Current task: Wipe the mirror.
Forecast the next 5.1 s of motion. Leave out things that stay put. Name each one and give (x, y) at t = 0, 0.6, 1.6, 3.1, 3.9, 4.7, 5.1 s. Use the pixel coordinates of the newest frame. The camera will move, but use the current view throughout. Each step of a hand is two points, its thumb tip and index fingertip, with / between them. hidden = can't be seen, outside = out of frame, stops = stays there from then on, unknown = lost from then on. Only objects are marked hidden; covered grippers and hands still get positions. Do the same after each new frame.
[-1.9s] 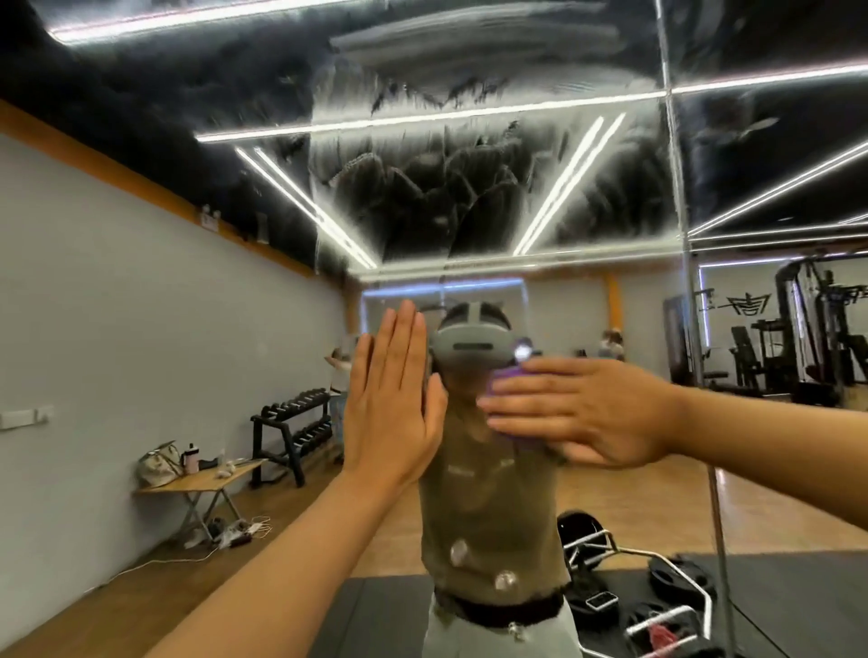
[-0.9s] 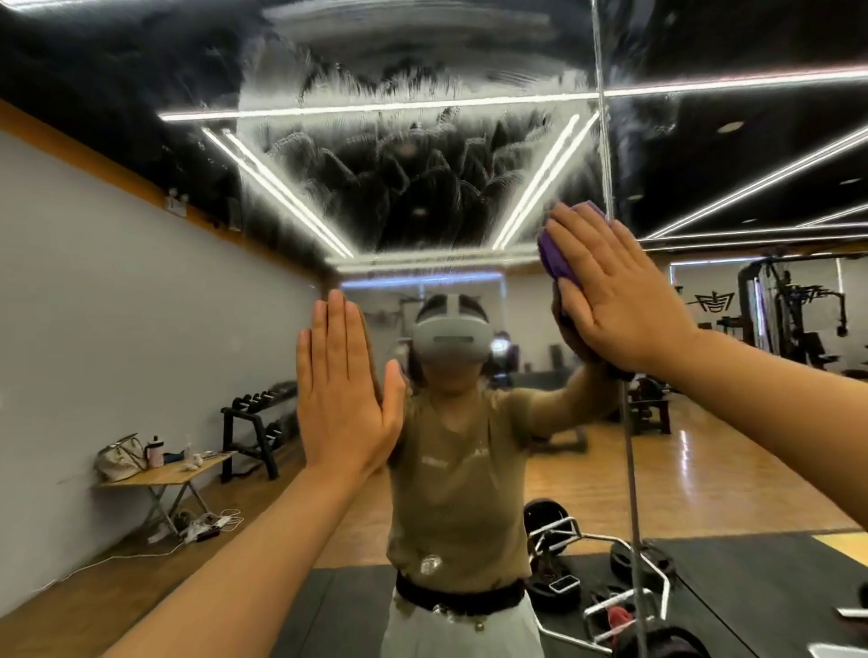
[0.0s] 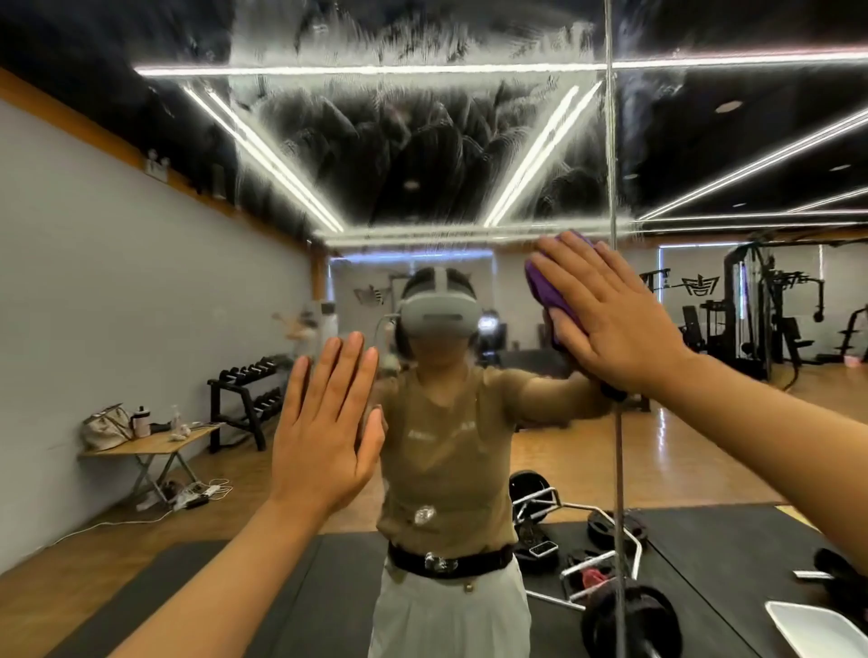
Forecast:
purple cloth: (552, 278) (519, 400) (474, 244) (314, 375) (283, 497) (265, 425) (286, 438)
left hand: (372, 405)/(364, 344) (372, 406)/(365, 346) (315, 441)/(320, 382) (256, 430)/(244, 368) (202, 442)/(201, 379) (191, 450)/(196, 386) (215, 489)/(203, 417)
right hand: (552, 306)/(536, 248) (545, 441)/(494, 411) (478, 270)/(463, 212) (336, 407)/(289, 380) (317, 536)/(255, 513) (279, 472)/(235, 424) (303, 486)/(254, 445)

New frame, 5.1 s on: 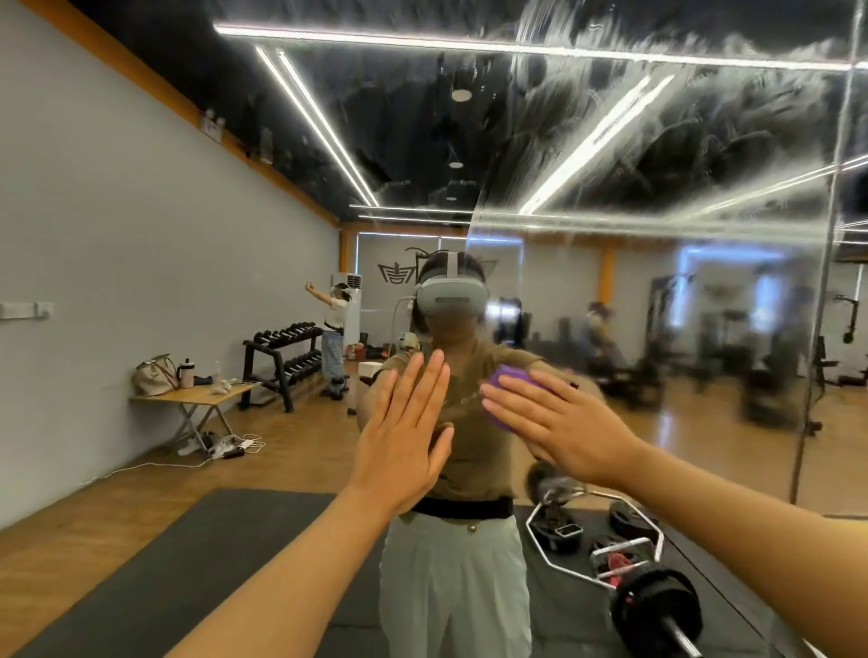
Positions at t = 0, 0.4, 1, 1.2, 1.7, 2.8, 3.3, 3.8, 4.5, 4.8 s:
purple cloth: (510, 388) (516, 394) (504, 387) (511, 295) (496, 501) (543, 358) (533, 536) (577, 478) (635, 425) (616, 542)
left hand: (447, 425)/(439, 363) (449, 420)/(439, 363) (451, 420)/(438, 367) (449, 418)/(437, 366) (450, 421)/(439, 370) (467, 428)/(443, 376) (485, 452)/(458, 398) (518, 468)/(491, 416) (560, 483)/(534, 429) (561, 484)/(533, 431)
right hand: (520, 430)/(487, 391) (506, 421)/(520, 369) (491, 406)/(508, 357) (503, 316)/(527, 271) (483, 526)/(488, 471) (533, 380)/(554, 331) (525, 567)/(517, 516) (566, 508)/(569, 458) (618, 451)/(636, 401) (611, 580)/(603, 528)

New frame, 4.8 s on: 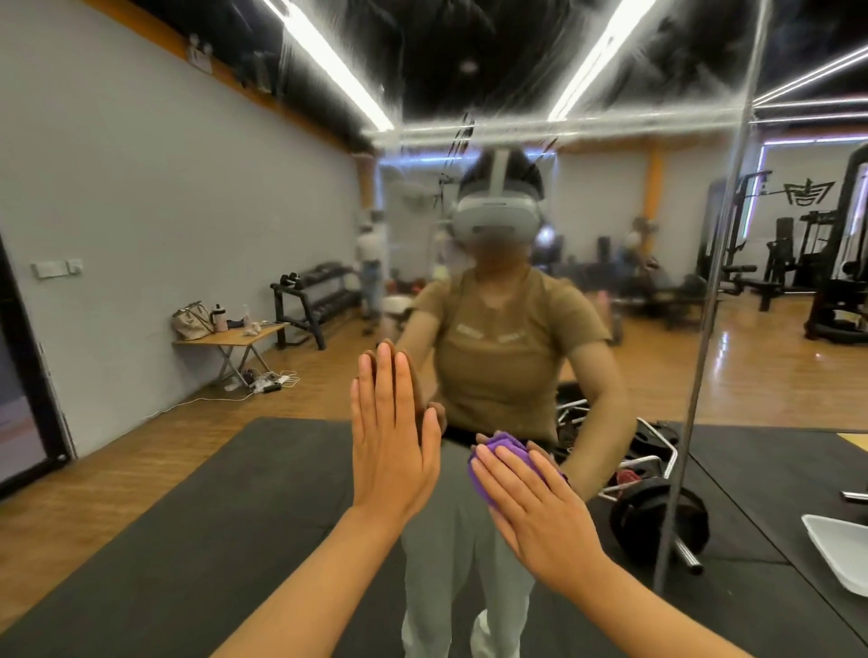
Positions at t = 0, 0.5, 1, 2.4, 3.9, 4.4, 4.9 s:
purple cloth: (496, 461) (543, 363) (577, 349) (619, 389) (604, 485) (626, 354) (595, 526)
left hand: (427, 406)/(392, 351) (472, 417)/(438, 361) (468, 419)/(437, 364) (473, 423)/(438, 364) (447, 452)/(439, 402) (444, 452)/(437, 402) (443, 460)/(435, 405)
right hand: (492, 497)/(476, 449) (527, 393)/(539, 337) (566, 379)/(569, 319) (600, 413)/(622, 354) (591, 496)/(610, 451) (607, 373)/(647, 312) (580, 532)/(606, 491)

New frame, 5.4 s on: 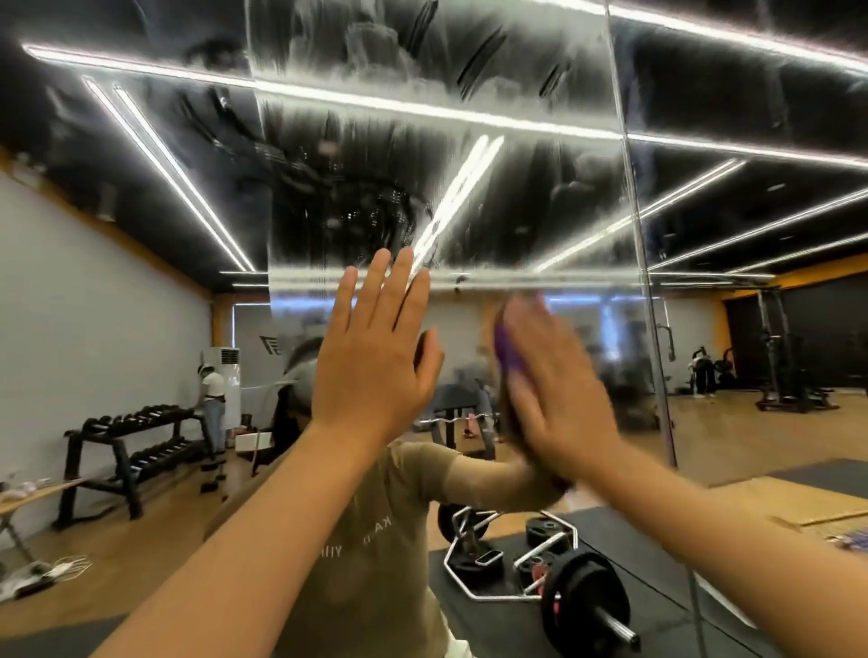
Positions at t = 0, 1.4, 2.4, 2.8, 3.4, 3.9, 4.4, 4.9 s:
purple cloth: (513, 342) (478, 184) (357, 330) (351, 213) (317, 392) (275, 242) (300, 314) (341, 553)
left hand: (427, 325)/(416, 263) (370, 375)/(360, 303) (289, 392)/(278, 314) (239, 383)/(226, 305) (217, 380)/(210, 303) (208, 377)/(204, 301) (223, 404)/(201, 327) (236, 441)/(210, 359)
right hand: (509, 373)/(509, 309) (472, 200)/(480, 146) (369, 375)/(327, 326) (365, 235)/(332, 183) (334, 426)/(273, 400) (287, 270)/(256, 213) (312, 336)/(279, 290) (321, 639)/(263, 597)

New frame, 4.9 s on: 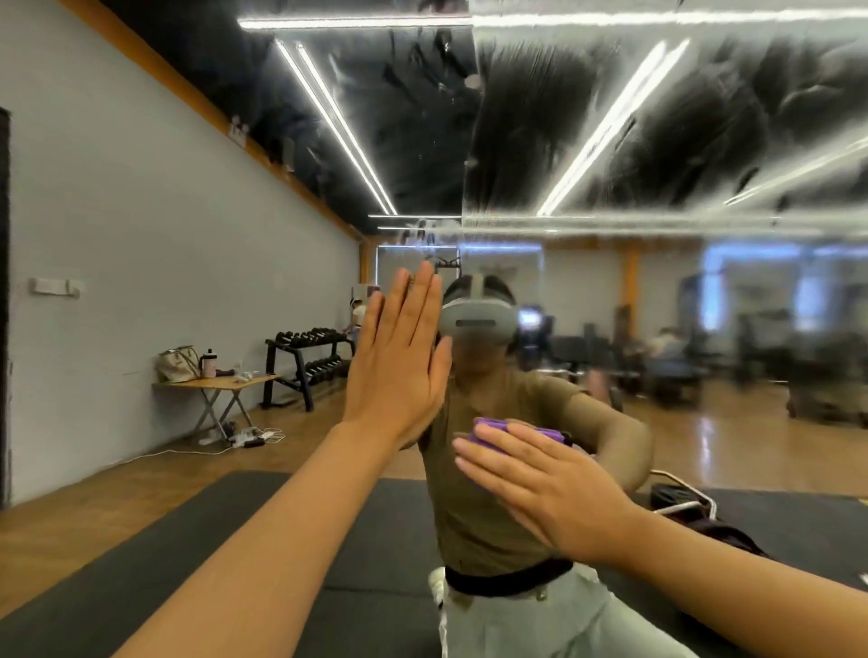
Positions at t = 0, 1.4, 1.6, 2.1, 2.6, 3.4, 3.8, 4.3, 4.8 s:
purple cloth: (515, 437) (635, 232) (614, 392) (655, 252) (659, 425) (653, 432) (629, 256) (635, 359) (760, 176)
left hand: (446, 337)/(430, 273) (506, 350)/(484, 284) (518, 344)/(483, 279) (540, 353)/(513, 286) (572, 336)/(550, 265) (575, 329)/(553, 260) (574, 329)/(552, 262) (585, 326)/(554, 259) (601, 330)/(573, 263)
right hand: (498, 492)/(459, 452) (635, 250)/(646, 198) (611, 420)/(607, 364) (651, 270)/(664, 217) (647, 450)/(660, 390) (646, 447)/(643, 386) (629, 278)/(618, 223) (639, 396)/(607, 345) (757, 197)/(769, 130)

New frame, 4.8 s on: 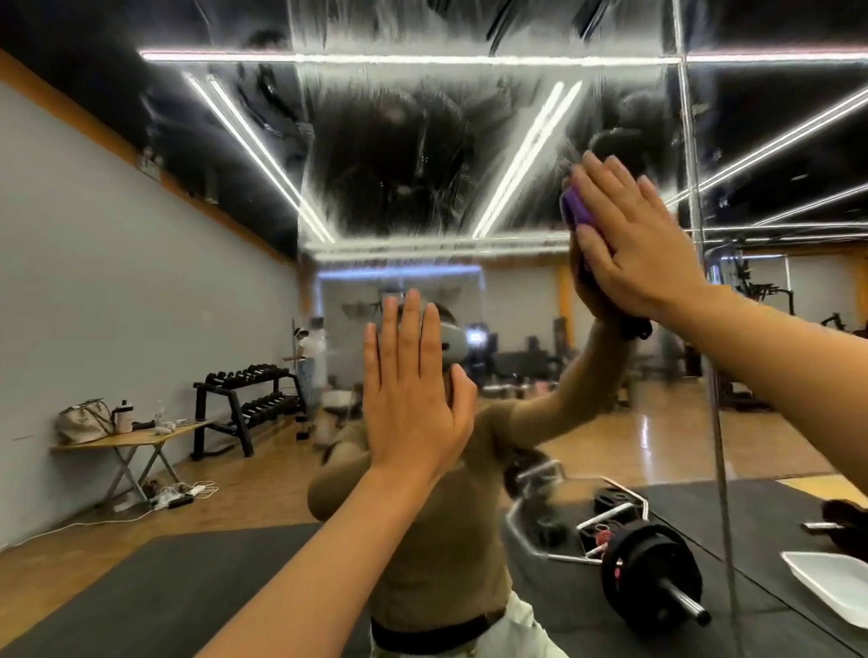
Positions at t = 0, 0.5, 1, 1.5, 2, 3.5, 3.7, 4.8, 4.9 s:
purple cloth: (580, 205) (547, 358) (505, 423) (575, 189) (614, 418) (636, 288) (629, 230) (660, 408) (653, 414)
left hand: (452, 361)/(418, 296) (452, 359)/(417, 296) (443, 365)/(422, 298) (444, 366)/(419, 303) (476, 363)/(449, 298) (491, 370)/(475, 304) (489, 371)/(471, 306) (498, 455)/(483, 392) (498, 460)/(483, 397)
right hand: (579, 224)/(582, 164) (543, 380)/(518, 335) (503, 452)/(472, 409) (576, 199)/(575, 151) (606, 452)/(593, 393) (631, 302)/(648, 245) (627, 244)/(644, 190) (652, 428)/(669, 372) (647, 438)/(664, 380)

